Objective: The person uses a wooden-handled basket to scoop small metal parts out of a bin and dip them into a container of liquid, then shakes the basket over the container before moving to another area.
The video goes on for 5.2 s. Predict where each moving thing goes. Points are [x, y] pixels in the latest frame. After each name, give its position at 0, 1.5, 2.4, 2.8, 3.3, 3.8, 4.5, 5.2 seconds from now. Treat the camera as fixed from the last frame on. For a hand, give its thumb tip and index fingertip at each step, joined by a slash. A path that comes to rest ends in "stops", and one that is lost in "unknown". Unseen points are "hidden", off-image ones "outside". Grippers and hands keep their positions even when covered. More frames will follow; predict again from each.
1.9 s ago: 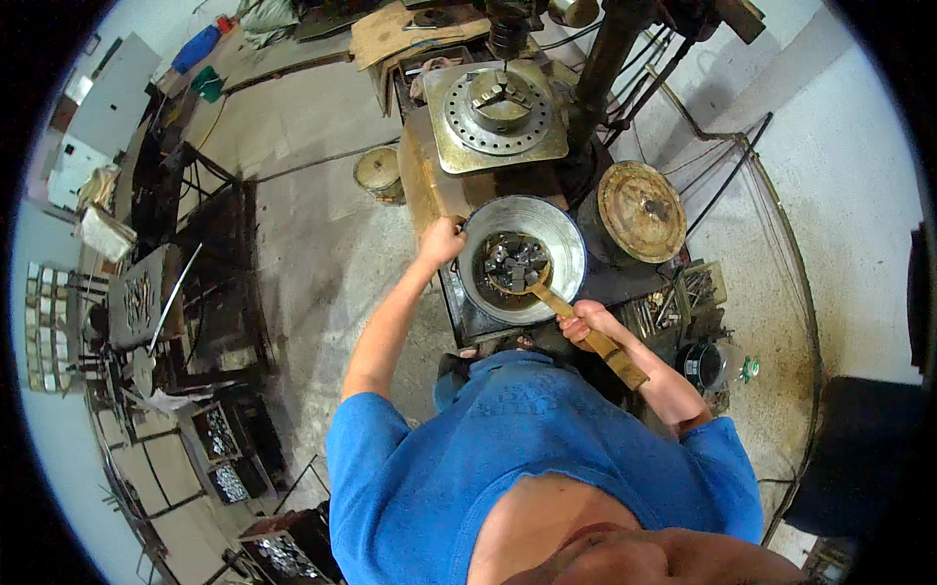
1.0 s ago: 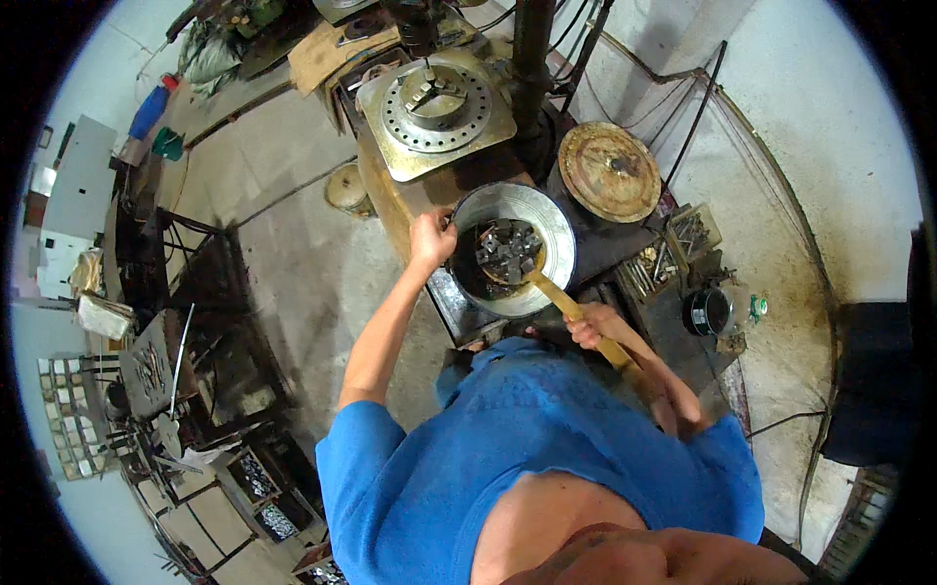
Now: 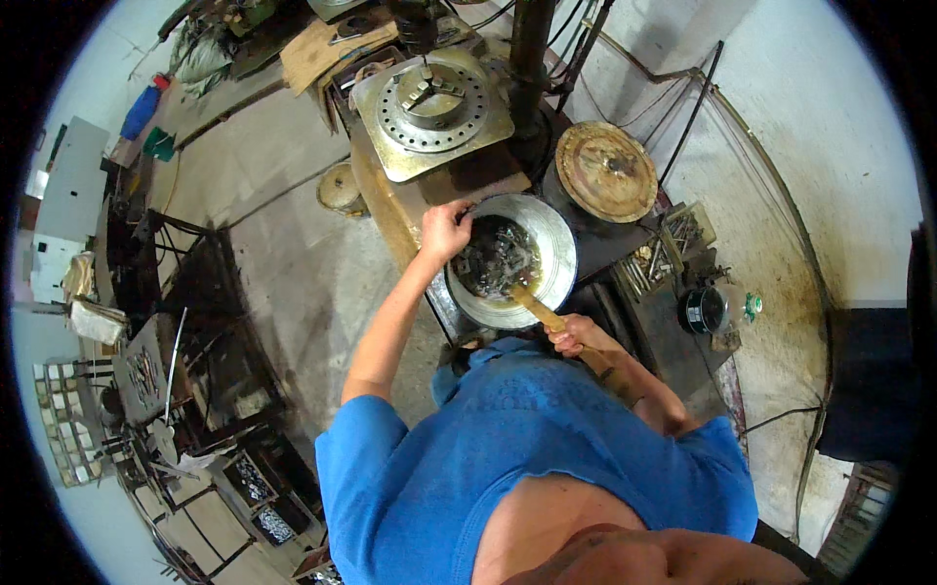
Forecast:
left hand: [469, 216]/[469, 205] [450, 230]/[448, 221] [440, 227]/[437, 217] [447, 231]/[444, 221] [435, 228]/[431, 219] [449, 230]/[445, 223] [444, 231]/[439, 223] [438, 235]/[434, 225]
right hand: [557, 332]/[549, 331] [567, 320]/[557, 324] [551, 324]/[542, 325] [562, 320]/[555, 319] [558, 320]/[548, 324] [567, 315]/[558, 319] [561, 311]/[553, 316] [562, 309]/[549, 314]

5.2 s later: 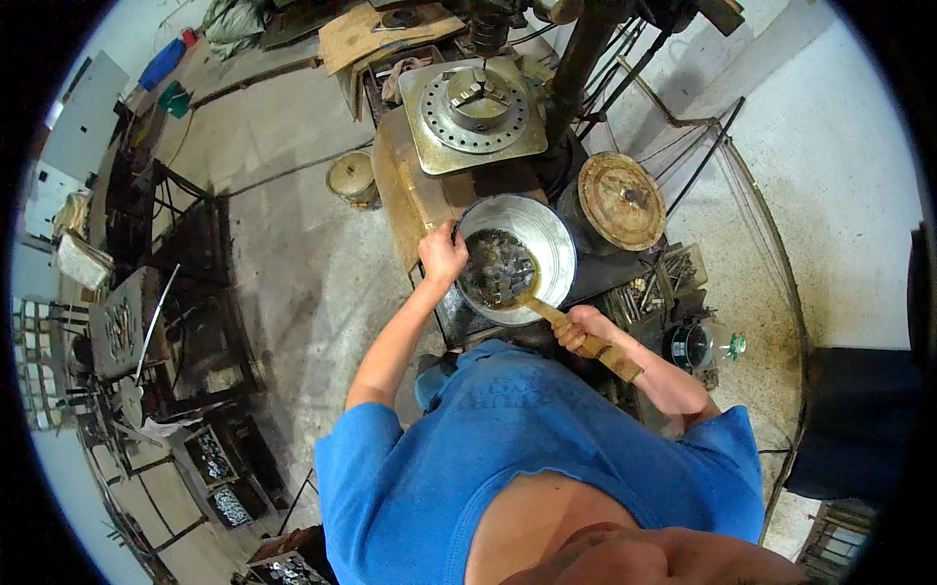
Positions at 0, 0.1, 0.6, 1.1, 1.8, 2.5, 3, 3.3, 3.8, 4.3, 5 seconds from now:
wicker basket scoop with wooden handle: [536, 304] [532, 308] [531, 298] [526, 292] [549, 316] stops
galvanized metal bucket: [514, 259] [513, 260] [509, 260] [502, 250] [487, 247] stops
batch of small square metal parts: [499, 269] [497, 268] [495, 268] [491, 257] [522, 268] stops
left hand: [458, 233]/[455, 223] [458, 233]/[455, 223] [454, 234]/[451, 225] [444, 221]/[442, 222] [433, 221]/[429, 222] stops
right hand: [567, 321]/[554, 325] [568, 322]/[554, 326] [566, 312]/[553, 322] [568, 321]/[552, 323] [612, 400]/[588, 385] [620, 395]/[589, 387] [633, 390]/[599, 384] [635, 389]/[600, 383] [631, 386]/[597, 382] stops

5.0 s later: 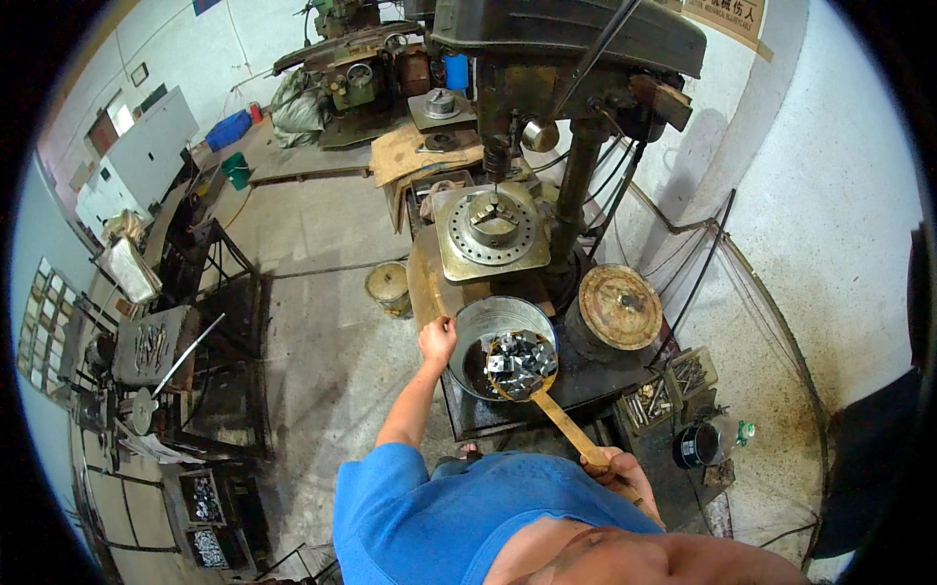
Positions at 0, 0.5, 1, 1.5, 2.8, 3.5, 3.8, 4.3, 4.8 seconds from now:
wicker basket scoop with wooden handle: [545, 399] [545, 400] [544, 399] [545, 398] [535, 368] [550, 360] stops
galvanized metal bucket: [501, 347] [500, 346] [500, 346] [502, 345] [481, 356] stops
batch of small square metal parts: [518, 363] [518, 363] [521, 362] [521, 361] [500, 337] [512, 326] [512, 320] [514, 328] [518, 328]
left hand: [453, 320]/[448, 323] [454, 320]/[449, 323] [454, 320]/[450, 323] [455, 319]/[450, 322] [574, 367]/[590, 363] [597, 360]/[612, 364] [599, 357]/[615, 361] [599, 361]/[614, 366] [605, 362]/[619, 367]
right hand: [615, 465]/[586, 461] [619, 462]/[587, 461] [615, 462]/[587, 457] [610, 465]/[588, 456] [608, 435]/[578, 420] [632, 422]/[599, 415] [637, 422]/[604, 414] [634, 429]/[602, 416] [638, 431]/[608, 420]

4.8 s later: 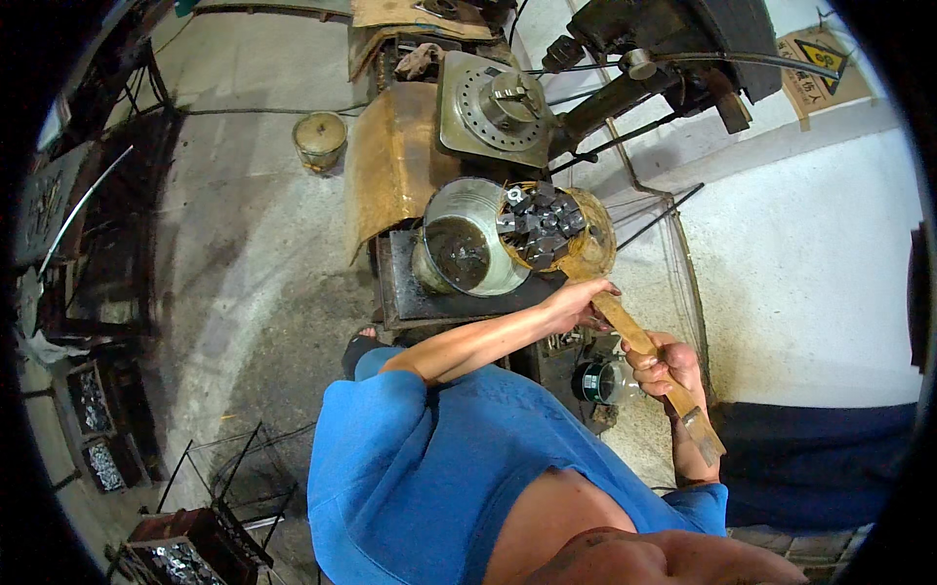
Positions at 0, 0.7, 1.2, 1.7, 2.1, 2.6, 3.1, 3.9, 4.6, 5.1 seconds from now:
wicker basket scoop with wooden handle: [572, 269] [567, 272] [555, 269] [563, 272] [562, 277] [498, 248] [188, 360] [78, 413] [66, 392] [65, 394]
batch of small square metal parts: [539, 224] [535, 225] [524, 219] [529, 226] [532, 240] [427, 220] [150, 377] [78, 428] [76, 412] hidden
left hand: [609, 286]/[617, 294] [603, 289]/[610, 299] [589, 285]/[597, 299] [599, 285]/[605, 296] [598, 283]/[605, 291] [556, 250]/[566, 256] [215, 316]/[229, 313] [135, 561]/[133, 556] [152, 584]/[154, 581] [130, 561]/[132, 559]
right hand: [666, 361]/[633, 344] [659, 361]/[624, 346] [647, 354]/[608, 339] [659, 356]/[621, 342] [659, 350]/[621, 343] [646, 378]/[598, 352] [203, 355]/[207, 374] [77, 406]/[77, 401] [78, 397]/[80, 388] [84, 393]/[82, 385]

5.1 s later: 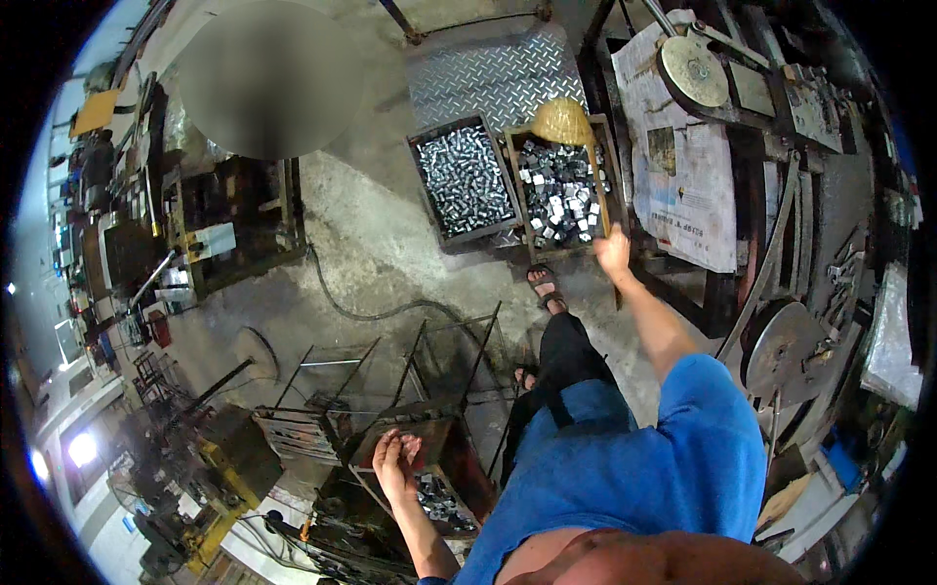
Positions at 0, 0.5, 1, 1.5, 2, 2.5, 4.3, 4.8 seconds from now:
wicker basket scoop with wooden handle: [589, 149] [489, 266] [378, 291] [428, 332] [375, 379] [373, 567] hidden hidden
left hand: [395, 442]/[395, 432] [392, 524]/[384, 513] outside outside outside outside outside outside
right hand: [599, 238]/[609, 232] [537, 325]/[534, 326] [482, 331]/[484, 313] [506, 359]/[512, 353] [443, 381]/[454, 389] [412, 559]/[412, 557] unknown

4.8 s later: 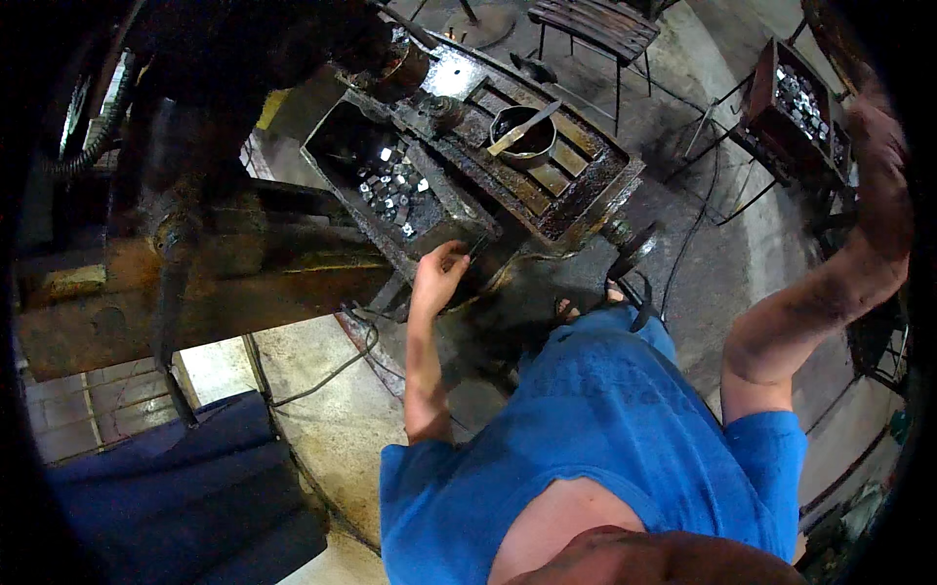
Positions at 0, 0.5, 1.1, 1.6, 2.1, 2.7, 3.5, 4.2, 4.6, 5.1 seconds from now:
wicker basket scoop with wooden handle: hidden hidden [734, 171] [639, 208] [615, 246] [610, 232] [619, 203] [620, 208] [619, 212] [621, 237]
handful of square metal nuts: hidden hidden hidden hidden hidden hidden [358, 151] [606, 178] [600, 172] [611, 198]
left hand: [466, 257]/[461, 243] [458, 246]/[453, 232] [386, 171]/[385, 163] [363, 155]/[355, 148] [355, 165]/[354, 157] [365, 162]/[362, 157] [363, 148]/[341, 141] [583, 172]/[607, 159] [375, 146]/[363, 131] [382, 153]/[377, 141]

